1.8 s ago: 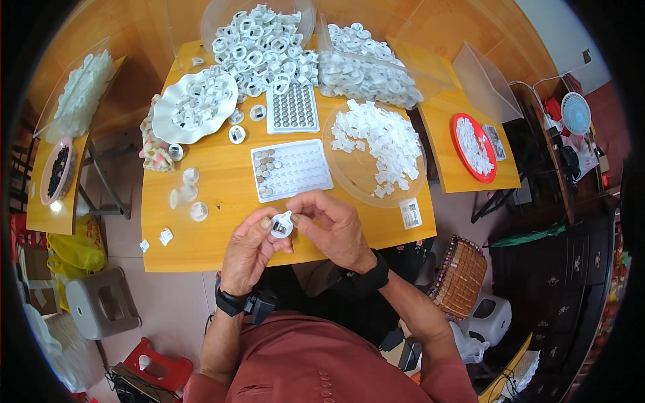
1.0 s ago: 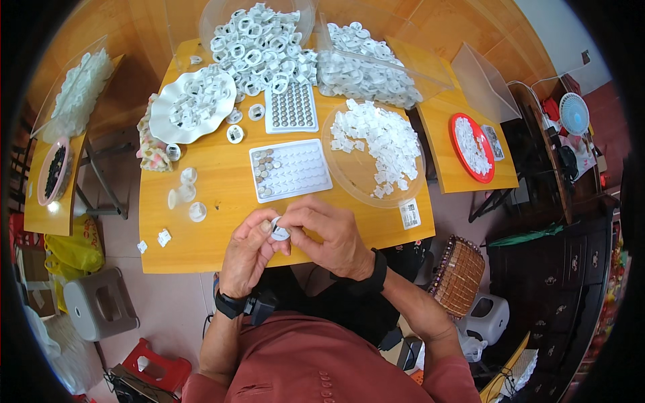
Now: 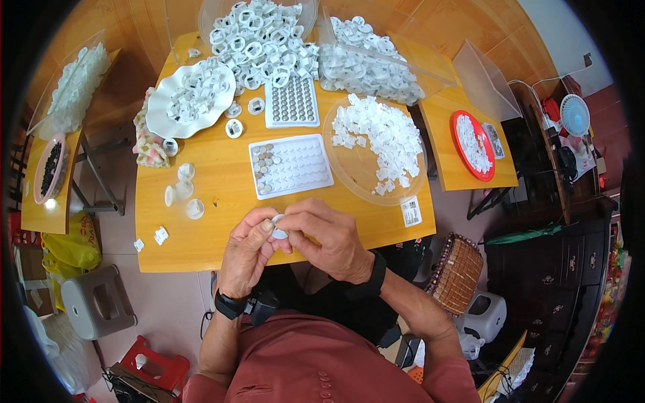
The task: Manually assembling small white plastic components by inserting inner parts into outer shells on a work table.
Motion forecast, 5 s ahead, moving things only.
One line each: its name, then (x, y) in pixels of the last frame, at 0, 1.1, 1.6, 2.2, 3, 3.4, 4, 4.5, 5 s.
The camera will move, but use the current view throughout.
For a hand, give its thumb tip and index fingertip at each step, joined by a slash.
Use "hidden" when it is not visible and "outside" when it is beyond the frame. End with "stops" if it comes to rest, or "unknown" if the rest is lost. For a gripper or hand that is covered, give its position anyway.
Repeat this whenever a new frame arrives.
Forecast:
white round plastic housing: (278, 228) (282, 226) (286, 219) (294, 209) (281, 208) (277, 204) (295, 188) hidden hidden
white round plastic housing: (234, 128) (234, 128) (234, 128) (234, 128) (234, 128) (234, 128) (234, 128) (234, 128) (245, 154)
left hand: (264, 221)/(278, 214) (287, 229)/(289, 207) (289, 228)/(293, 206) (282, 218)/(289, 190) (275, 205)/(278, 184) (267, 207)/(269, 184) (275, 211)/(286, 200) (288, 222)/(297, 214) (271, 221)/(281, 208)
right hand: (291, 234)/(286, 224) (288, 216)/(292, 217) (294, 214)/(294, 213) (294, 207)/(297, 207) (283, 202)/(281, 201) (284, 200)/(279, 199) (307, 176)/(300, 177) (303, 79)/(302, 73) (253, 150)/(256, 146)

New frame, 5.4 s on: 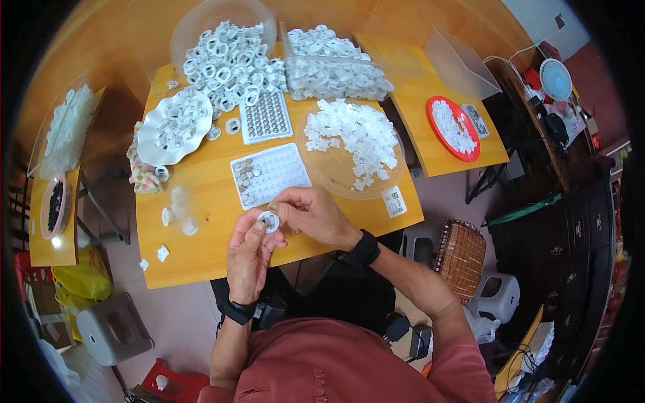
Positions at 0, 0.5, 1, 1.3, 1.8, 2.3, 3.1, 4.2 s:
white round plastic housing: (268, 222) (277, 218) (270, 228) (262, 230) (260, 226) (257, 223) (258, 223) (275, 238)
small silver button battery: hidden hidden hidden (257, 175) (259, 180) (255, 223) hidden hidden
left hand: (256, 222)/(264, 209) (260, 220)/(270, 210) (258, 230)/(267, 218) (252, 232)/(261, 221) (248, 229)/(258, 217) (245, 226)/(255, 213) (249, 226)/(258, 215) (268, 240)/(275, 229)
right hand: (277, 212)/(274, 213) (286, 199)/(289, 203) (273, 174)/(272, 170) (261, 175)/(263, 172) (269, 181)/(264, 175) (271, 220)/(265, 217) (267, 223)/(265, 219) (263, 187)/(264, 184)

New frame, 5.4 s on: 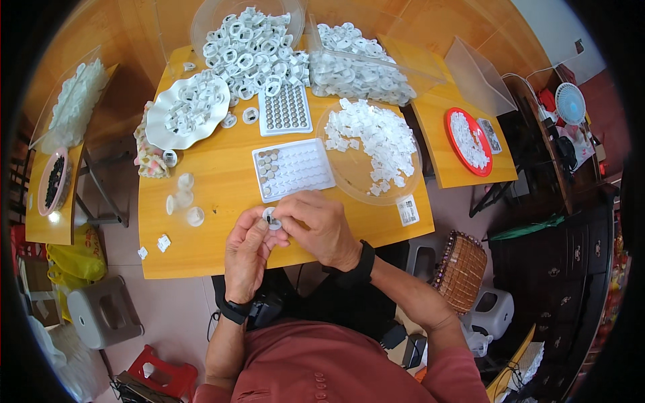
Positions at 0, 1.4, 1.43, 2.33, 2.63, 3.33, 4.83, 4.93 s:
white round plastic housing: (272, 219) (279, 219) stops
right hand: (287, 215)/(281, 212) (288, 218)/(287, 214) stops

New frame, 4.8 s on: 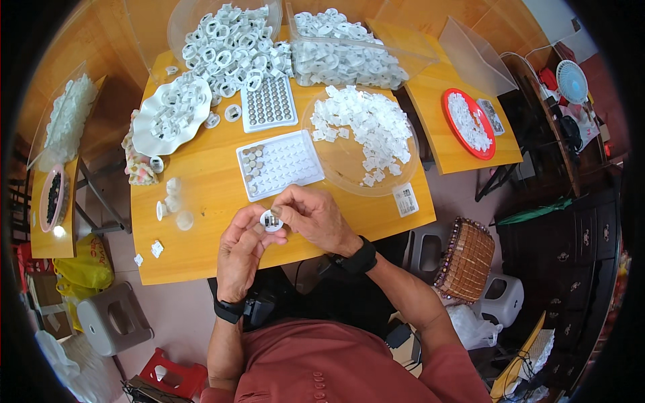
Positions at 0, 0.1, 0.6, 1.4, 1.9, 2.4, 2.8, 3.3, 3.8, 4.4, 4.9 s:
left hand: (261, 224)/(269, 212) (259, 223)/(268, 211) (260, 226)/(264, 208) (247, 218)/(267, 206) (253, 217)/(269, 205) (257, 219)/(274, 209) (255, 219)/(272, 210) (256, 218)/(272, 207) (248, 218)/(264, 211) (245, 218)/(262, 208) (246, 219)/(258, 203)
right hand: (277, 209)/(279, 212) (277, 210)/(279, 212) (280, 215)/(283, 228) (268, 233)/(263, 213) (272, 234)/(271, 214) (273, 237)/(273, 214) (269, 237)/(272, 216) (277, 234)/(276, 218) (270, 225)/(274, 215) (274, 206)/(279, 207) (273, 213)/(270, 205)

